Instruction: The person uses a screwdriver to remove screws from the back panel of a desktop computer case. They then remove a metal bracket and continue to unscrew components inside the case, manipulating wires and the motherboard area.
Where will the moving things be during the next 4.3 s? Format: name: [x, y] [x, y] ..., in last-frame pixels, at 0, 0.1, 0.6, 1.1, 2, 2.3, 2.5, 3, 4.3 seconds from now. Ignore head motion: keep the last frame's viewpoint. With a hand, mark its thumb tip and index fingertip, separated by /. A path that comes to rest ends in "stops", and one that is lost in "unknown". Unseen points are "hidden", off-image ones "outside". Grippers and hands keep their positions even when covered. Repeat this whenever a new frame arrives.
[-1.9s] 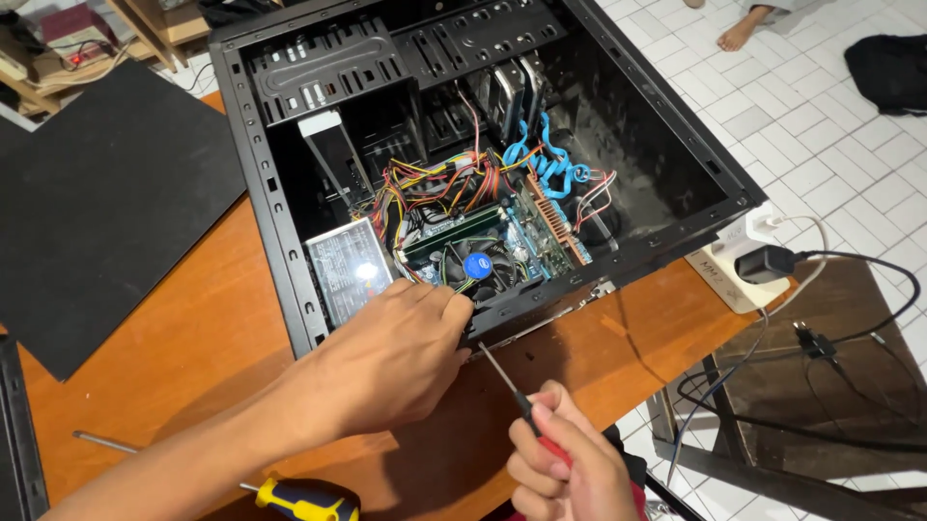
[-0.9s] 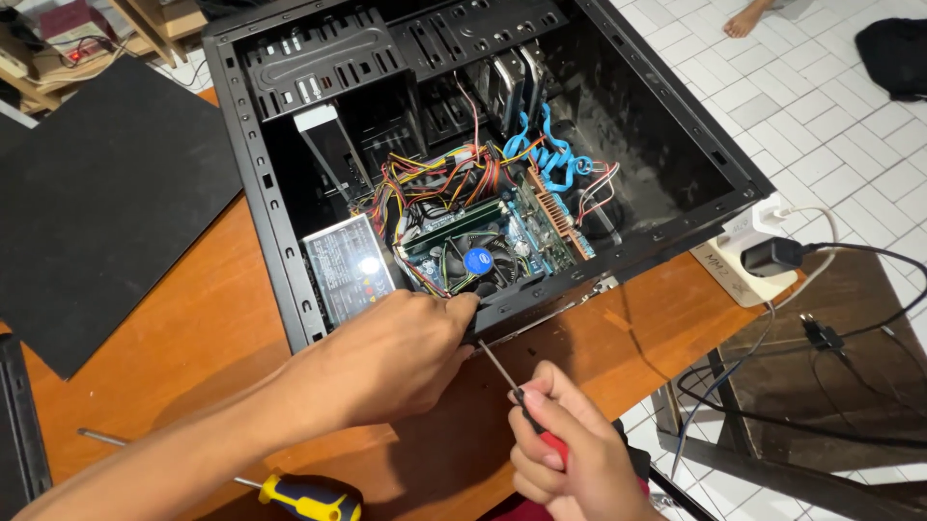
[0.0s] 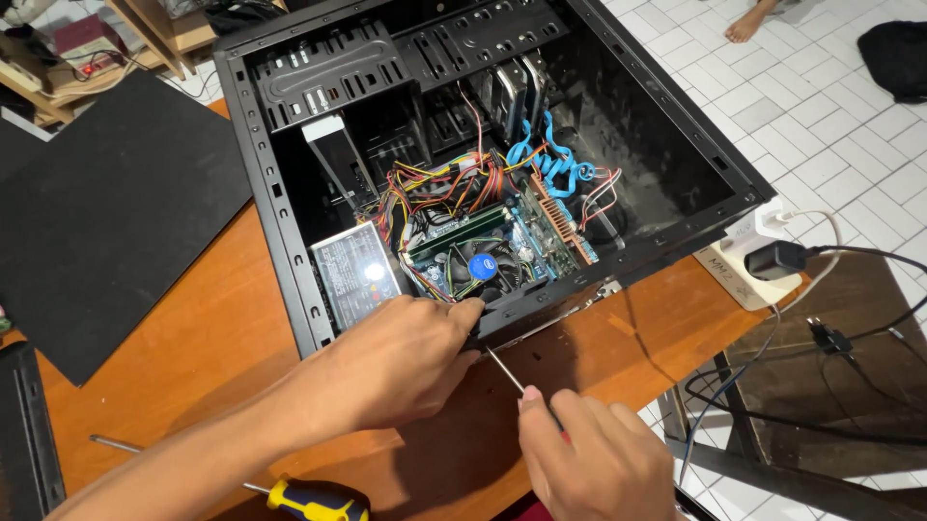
red and black screwdriver: [527, 397] [528, 396] [527, 403] [519, 384] [531, 406] [541, 413] [539, 404] stops
right hand: [528, 391]/[548, 432] [527, 406]/[538, 411] [519, 413]/[525, 401] [543, 389]/[542, 429] [519, 418]/[527, 398] [529, 427]/[504, 385] [533, 406]/[545, 381] [531, 392]/[555, 415] [534, 422]/[525, 387]

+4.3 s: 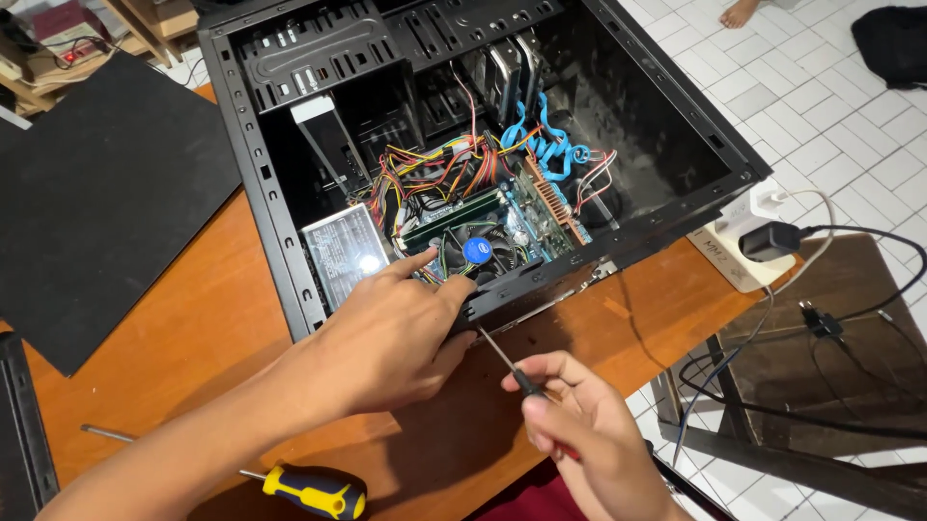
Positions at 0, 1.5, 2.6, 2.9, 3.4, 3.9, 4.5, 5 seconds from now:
red and black screwdriver: [529, 386] [525, 392] [521, 391] [521, 394] [614, 375] [634, 358] [553, 351] [603, 392]
left hand: [466, 338]/[448, 315] [466, 335]/[452, 313] [472, 330]/[451, 316] [468, 326]/[456, 320] [477, 333]/[449, 319] [479, 334]/[461, 293] [506, 331]/[490, 269] [578, 435]/[586, 417]
right hand: [531, 404]/[521, 371] [509, 395]/[515, 392] [510, 377]/[513, 371] [510, 375]/[511, 371] [610, 380]/[613, 361] [606, 356]/[604, 347] [540, 349]/[535, 338] [569, 400]/[564, 400]

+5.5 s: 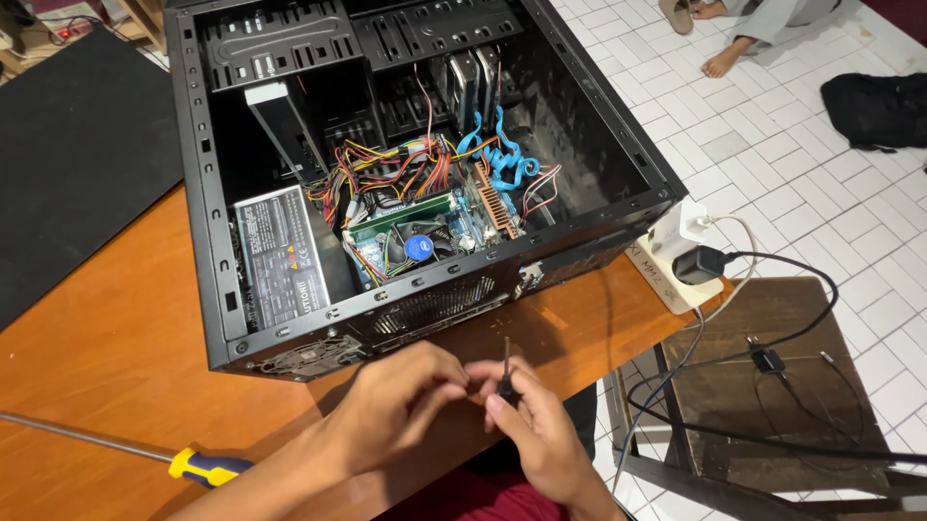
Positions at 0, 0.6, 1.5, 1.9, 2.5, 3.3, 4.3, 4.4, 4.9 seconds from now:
red and black screwdriver: [507, 388] [512, 402] [503, 396] [507, 392] [544, 362] [514, 359] [497, 361] stops
small metal screw: hidden [443, 369] [443, 369] [448, 365] [494, 320] [471, 311] [469, 308] [470, 309] hidden
left hand: [459, 391]/[458, 389] [436, 366]/[439, 375] [439, 370]/[439, 371] [454, 431]/[419, 339] [430, 313]/[448, 255] [429, 308]/[435, 263] [427, 306]/[402, 281] [428, 303]/[404, 282] [429, 307]/[408, 287]
right hand: [488, 397]/[466, 375] [508, 409]/[500, 382] [495, 403]/[485, 383] [499, 402]/[488, 382] [542, 369]/[532, 353] [505, 362]/[506, 345] [481, 364]/[496, 362] [482, 361]/[497, 364] [500, 348]/[499, 351]

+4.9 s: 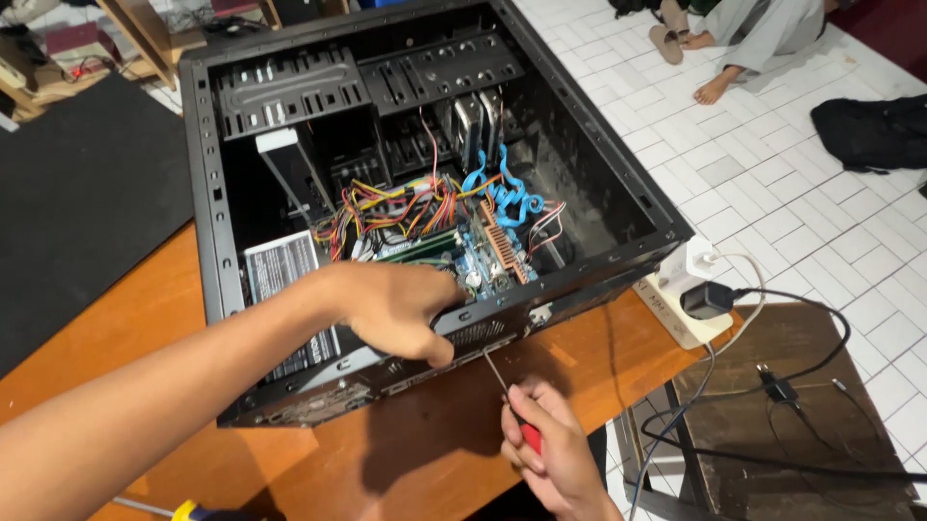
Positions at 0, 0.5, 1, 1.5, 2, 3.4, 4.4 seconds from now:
right hand: [514, 390]/[512, 393] [501, 393]/[519, 403] [494, 386]/[498, 409] [506, 379]/[489, 395] [512, 388]/[509, 377] [507, 397]/[524, 399] [520, 388]/[532, 401]

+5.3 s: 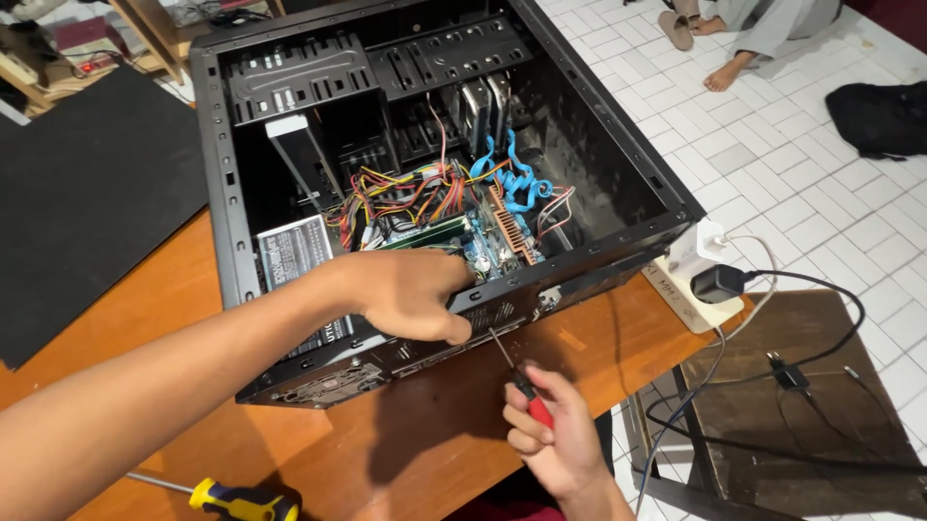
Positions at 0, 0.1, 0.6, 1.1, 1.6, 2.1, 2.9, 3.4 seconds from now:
red and black screwdriver: [524, 384] [527, 385] [523, 381] [526, 378] [525, 380] [525, 379] [448, 408] [497, 405]
left hand: [460, 331]/[422, 303] [461, 329]/[424, 304] [459, 332]/[423, 306] [458, 333]/[427, 306] [459, 330]/[421, 303] [484, 339]/[464, 277] [460, 345]/[443, 293] outside/[433, 501]
right hand: [526, 373]/[532, 389] [533, 379]/[533, 377] [512, 380]/[523, 376] [530, 389]/[535, 373] [523, 381]/[530, 393] [521, 383]/[525, 380] [444, 414]/[437, 397] [466, 423]/[470, 412]

